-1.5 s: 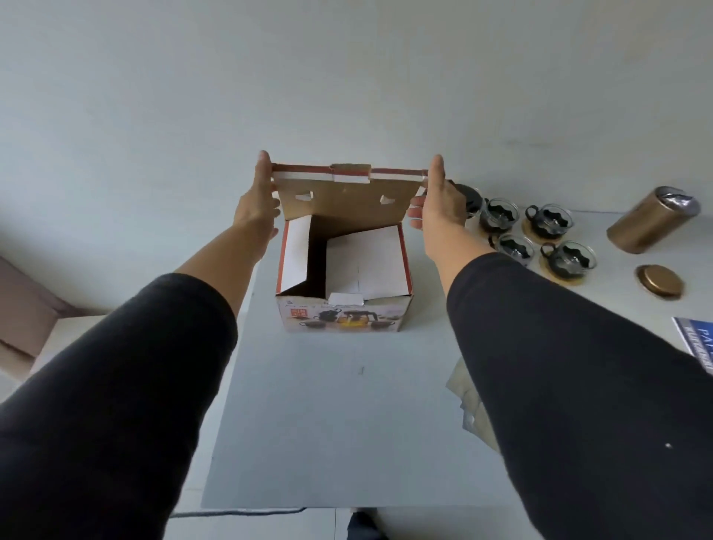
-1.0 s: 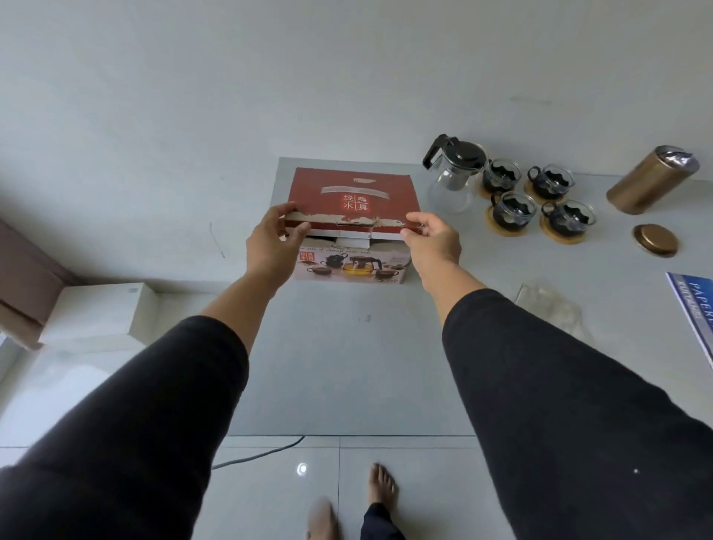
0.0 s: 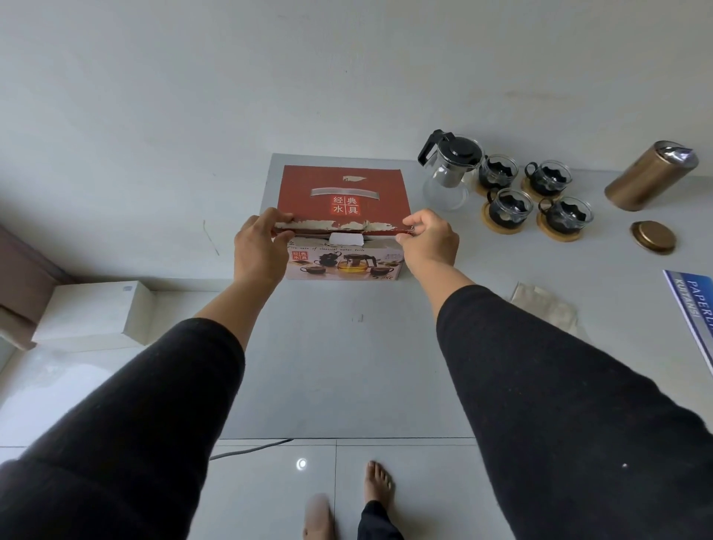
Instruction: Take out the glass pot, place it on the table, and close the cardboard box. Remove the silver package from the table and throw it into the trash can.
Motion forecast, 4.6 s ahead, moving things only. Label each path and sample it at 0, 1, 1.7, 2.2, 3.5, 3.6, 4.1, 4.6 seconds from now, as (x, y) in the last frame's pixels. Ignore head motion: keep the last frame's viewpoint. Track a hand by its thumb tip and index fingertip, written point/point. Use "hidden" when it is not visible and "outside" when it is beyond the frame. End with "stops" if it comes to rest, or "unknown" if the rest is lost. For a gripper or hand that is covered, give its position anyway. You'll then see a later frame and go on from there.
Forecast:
red cardboard box: (343, 222) (341, 222) (343, 185) (345, 155) (354, 168) stops
silver foil packages: (546, 308) (546, 308) (546, 308) (546, 308) (546, 308) (546, 308) (550, 347) (546, 340)
left hand: (286, 231)/(289, 219) (297, 236)/(288, 216) (289, 186)/(289, 182) (296, 150)/(299, 151) (522, 359)/(450, 309) (522, 359)/(451, 312) (527, 343)/(464, 314) (529, 343)/(484, 316)
right hand: (402, 233)/(405, 222) (361, 239)/(361, 239) (363, 196)/(386, 172) (362, 166)/(379, 142) (554, 330)/(589, 314) (557, 344)/(597, 328) (544, 349)/(572, 323) (533, 343)/(550, 315)

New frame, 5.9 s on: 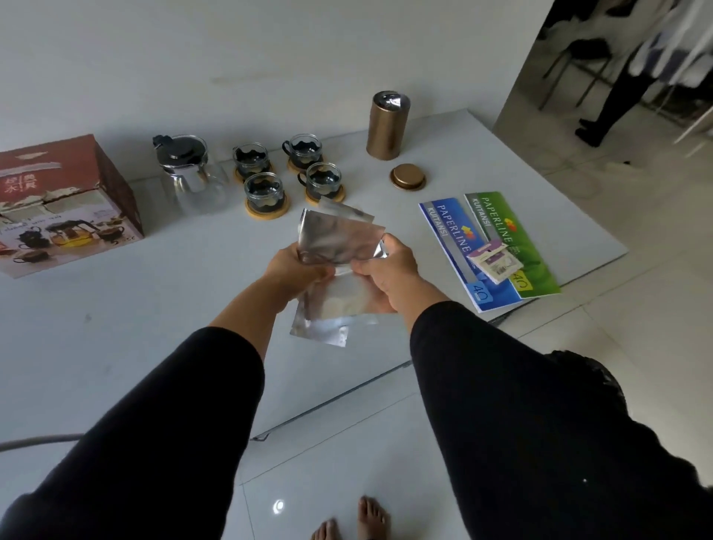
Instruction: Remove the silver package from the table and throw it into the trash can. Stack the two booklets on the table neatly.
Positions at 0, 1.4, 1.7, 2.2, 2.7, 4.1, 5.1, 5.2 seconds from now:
silver foil packages: (341, 273) (612, 384) hidden hidden hidden hidden hidden hidden
blue Paperline booklet: (468, 254) (468, 254) (468, 254) (468, 254) (468, 254) (466, 243) (447, 240) hidden
green Paperline booklet: (513, 243) (513, 243) (513, 243) (513, 243) (513, 243) (503, 238) (466, 247) (463, 249)
small purple and white packet: (495, 261) (495, 261) (495, 261) (495, 261) hidden (504, 253) (472, 258) (471, 257)
left hand: (333, 271)/(326, 258) (593, 369)/(600, 364) (571, 372)/(577, 357) (637, 325)/(640, 313) (564, 207)/(560, 202) (494, 247)/(468, 249) (469, 250)/(450, 263) (467, 253)/(450, 260)
right hand: (349, 262)/(366, 239) (628, 393)/(634, 392) (608, 401)/(608, 391) (693, 354)/(685, 342) (613, 238)/(601, 236) (521, 232)/(512, 228) (472, 246)/(477, 258) (462, 255)/(468, 258)

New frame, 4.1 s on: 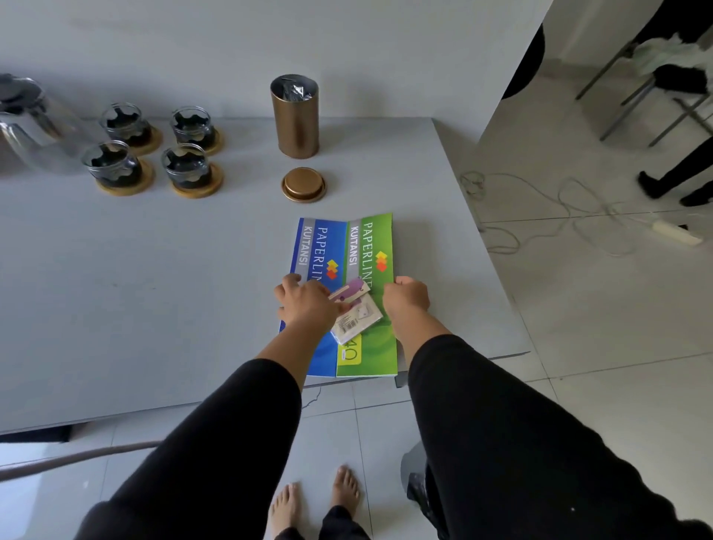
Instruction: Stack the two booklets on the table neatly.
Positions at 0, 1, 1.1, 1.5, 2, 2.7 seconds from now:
blue Paperline booklet: (317, 284) (286, 274) hidden hidden hidden hidden
green Paperline booklet: (371, 289) (315, 288) (312, 290) (310, 288) (351, 249) (357, 163)
small purple and white packet: (353, 311) (309, 305) (310, 304) (309, 299) (352, 255) (361, 166)
left hand: (348, 299)/(326, 292) (308, 295)/(288, 302) (305, 297)/(290, 299) (295, 301)/(292, 282) (338, 258)/(339, 243) (344, 172)/(341, 168)
right hand: (391, 289)/(394, 280) (324, 289)/(337, 304) (309, 297)/(328, 302) (320, 298)/(331, 295) (364, 257)/(370, 257) (366, 170)/(369, 174)

